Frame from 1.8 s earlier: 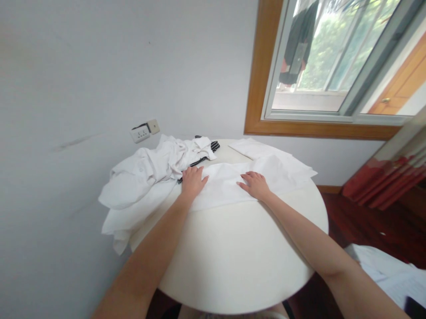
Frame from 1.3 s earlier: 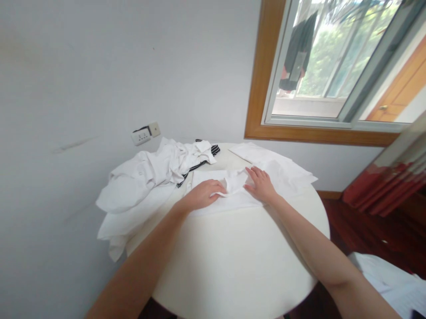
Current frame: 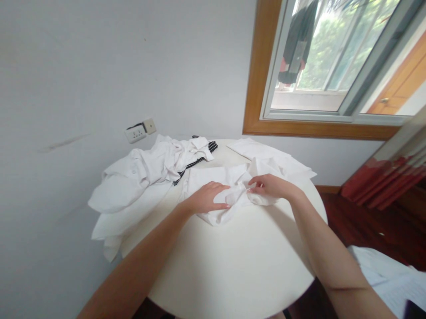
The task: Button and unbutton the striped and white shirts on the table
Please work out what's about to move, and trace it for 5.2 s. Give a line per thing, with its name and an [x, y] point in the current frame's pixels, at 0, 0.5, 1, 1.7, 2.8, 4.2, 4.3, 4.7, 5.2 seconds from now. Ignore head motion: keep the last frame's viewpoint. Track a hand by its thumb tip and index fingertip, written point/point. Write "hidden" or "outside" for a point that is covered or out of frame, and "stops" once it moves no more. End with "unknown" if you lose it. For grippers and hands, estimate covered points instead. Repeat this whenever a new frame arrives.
white button-up shirt: [238, 190] [239, 190] [241, 202] [232, 230] [230, 230] [233, 225] [233, 223] [229, 219] [229, 222]
left hand: [228, 208]/[231, 189] [230, 212]/[232, 190] [227, 208]/[230, 206] [225, 214]/[227, 216] [220, 188]/[222, 187] [215, 160]/[213, 161] [220, 160]/[215, 154] [210, 152]/[212, 153] [224, 171]/[229, 166]
right hand: [250, 190]/[249, 187] [263, 170]/[270, 164] [285, 187]/[283, 194] [268, 201]/[263, 201] [263, 238]/[257, 247] [262, 152]/[262, 156] [258, 147]/[259, 150] [249, 143]/[249, 144] [239, 163]/[234, 160]

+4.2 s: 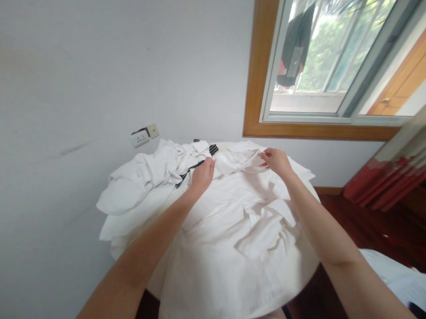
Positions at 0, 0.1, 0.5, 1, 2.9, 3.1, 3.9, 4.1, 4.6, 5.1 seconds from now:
white button-up shirt: [233, 226] [233, 224] [229, 221] [229, 223] [230, 238] [234, 235] [237, 235] [237, 236] [236, 230] [236, 226]
left hand: [215, 163]/[213, 164] [220, 163]/[215, 158] [210, 155]/[212, 156] [224, 173]/[229, 168] [196, 158]/[200, 168] [194, 166]/[188, 163] [225, 186]/[222, 185] [207, 182]/[210, 179] [220, 174]/[227, 171] [221, 174]/[226, 168]
right hand: [260, 155]/[260, 158] [257, 150]/[258, 153] [248, 146]/[249, 147] [239, 165]/[234, 163] [258, 168]/[261, 175] unknown

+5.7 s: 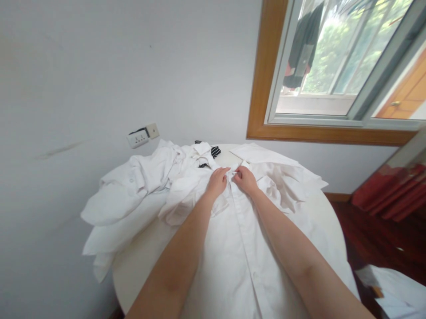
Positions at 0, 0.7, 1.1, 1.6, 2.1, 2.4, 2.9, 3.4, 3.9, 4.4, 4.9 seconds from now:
left hand: [225, 177]/[231, 169] [229, 176]/[231, 175] [230, 177]/[231, 175] [230, 179]/[228, 177] [230, 177]/[228, 176] [230, 177]/[228, 176] [230, 178]/[228, 178] [229, 177]/[228, 180] [229, 181]/[236, 176] [236, 193]/[239, 191] [238, 190]/[239, 189]
right hand: [237, 175]/[235, 173] [238, 174]/[235, 171] [236, 177]/[231, 173] [232, 181]/[229, 175] [232, 179]/[230, 176] [232, 179]/[230, 175] [232, 180]/[228, 176] [233, 180]/[234, 179] [241, 169]/[242, 170] [245, 168]/[245, 168] [245, 166]/[246, 166]

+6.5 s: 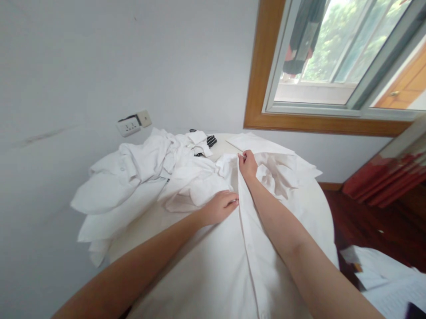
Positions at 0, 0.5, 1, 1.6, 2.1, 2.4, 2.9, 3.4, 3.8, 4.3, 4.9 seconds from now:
white button-up shirt: [238, 226] [238, 225] [237, 227] [237, 226] [237, 227] [237, 228] [234, 219] [235, 207] stops
left hand: [239, 202]/[238, 207] [236, 204]/[234, 209] [238, 204]/[234, 208] [238, 204]/[237, 207] [235, 204]/[235, 204] [233, 191]/[232, 193] [221, 167]/[221, 166] [236, 180]/[233, 174] [228, 181]/[233, 175] [229, 181]/[234, 175] [233, 180]/[237, 176]
right hand: [241, 154]/[242, 155] [243, 154]/[244, 155] [242, 155]/[243, 155] [241, 155]/[242, 155] [236, 162]/[235, 156] [240, 198]/[232, 189] [247, 185]/[248, 186] [246, 174]/[247, 174] [243, 171]/[244, 171] [244, 171]/[246, 174] [246, 169]/[247, 174]

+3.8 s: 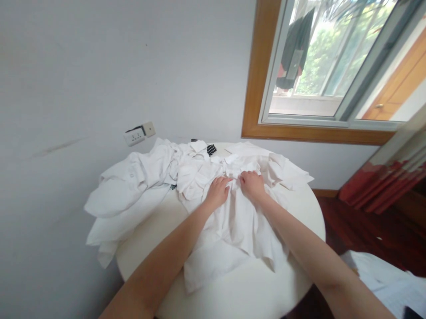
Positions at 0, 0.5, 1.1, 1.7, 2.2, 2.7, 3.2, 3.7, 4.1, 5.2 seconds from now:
right hand: [241, 178]/[243, 177] [243, 178]/[244, 181] [245, 176]/[245, 181] [244, 175]/[244, 179] [238, 191]/[237, 182] [238, 195]/[240, 188] [241, 187]/[238, 176] [237, 190]/[233, 186] [234, 190]/[232, 185] [231, 189]/[229, 185]

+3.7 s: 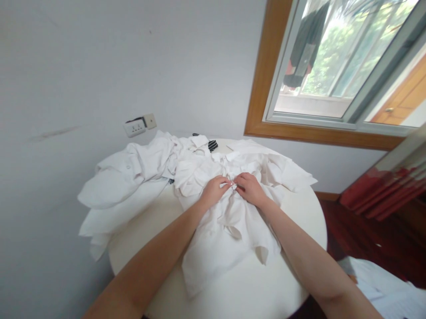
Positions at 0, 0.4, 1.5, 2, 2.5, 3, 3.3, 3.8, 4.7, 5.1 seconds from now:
left hand: [232, 184]/[232, 185] [232, 183]/[231, 185] [227, 180]/[228, 186] [228, 180]/[229, 185] [228, 181]/[228, 187] [227, 179]/[230, 181] [217, 171]/[217, 171] [230, 183]/[238, 177] [236, 186]/[237, 184] [236, 184]/[235, 186]
right hand: [237, 188]/[233, 185] [233, 189]/[232, 183] [230, 187]/[229, 183] [231, 187]/[229, 182] [230, 186]/[230, 185] [234, 183]/[234, 184] [247, 174]/[245, 172] stops

